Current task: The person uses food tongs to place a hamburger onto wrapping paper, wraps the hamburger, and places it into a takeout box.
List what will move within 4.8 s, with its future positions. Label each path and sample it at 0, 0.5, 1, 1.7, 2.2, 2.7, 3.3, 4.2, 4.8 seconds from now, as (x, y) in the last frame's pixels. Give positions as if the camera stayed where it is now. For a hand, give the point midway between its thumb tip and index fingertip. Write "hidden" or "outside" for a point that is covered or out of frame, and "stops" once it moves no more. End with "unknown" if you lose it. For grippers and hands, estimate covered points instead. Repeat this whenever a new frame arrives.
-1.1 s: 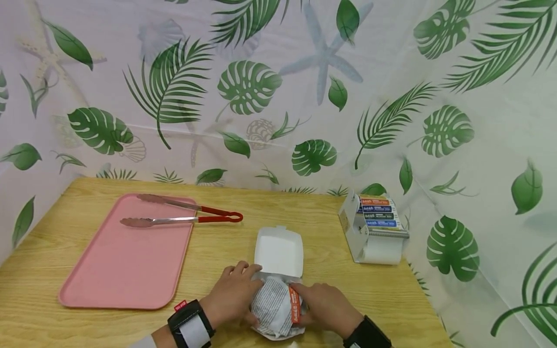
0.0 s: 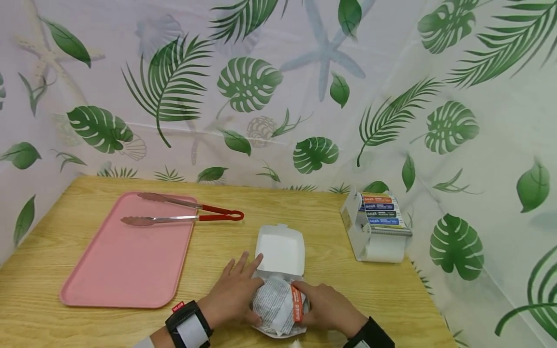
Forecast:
white and green clamshell takeout box: (280, 277) (280, 277) (280, 277) (279, 276) (281, 295) (280, 300) (276, 285) (272, 278) (270, 276)
left hand: (272, 295) (273, 292) (269, 248) (272, 233) (276, 266) (275, 293) (274, 277) (273, 262) (270, 258)
right hand: (299, 294) (306, 281) (314, 248) (305, 237) (310, 265) (308, 290) (299, 277) (295, 264) (288, 258)

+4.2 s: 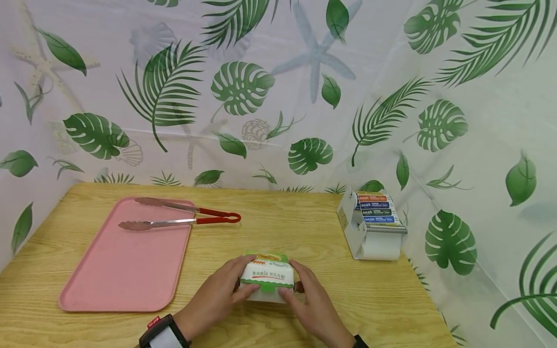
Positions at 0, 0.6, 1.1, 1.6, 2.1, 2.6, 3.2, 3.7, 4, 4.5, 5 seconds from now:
right hand: (291, 264) (284, 258) (285, 253) (283, 258) (284, 258) (288, 256) (289, 253) (287, 254) (281, 254) stops

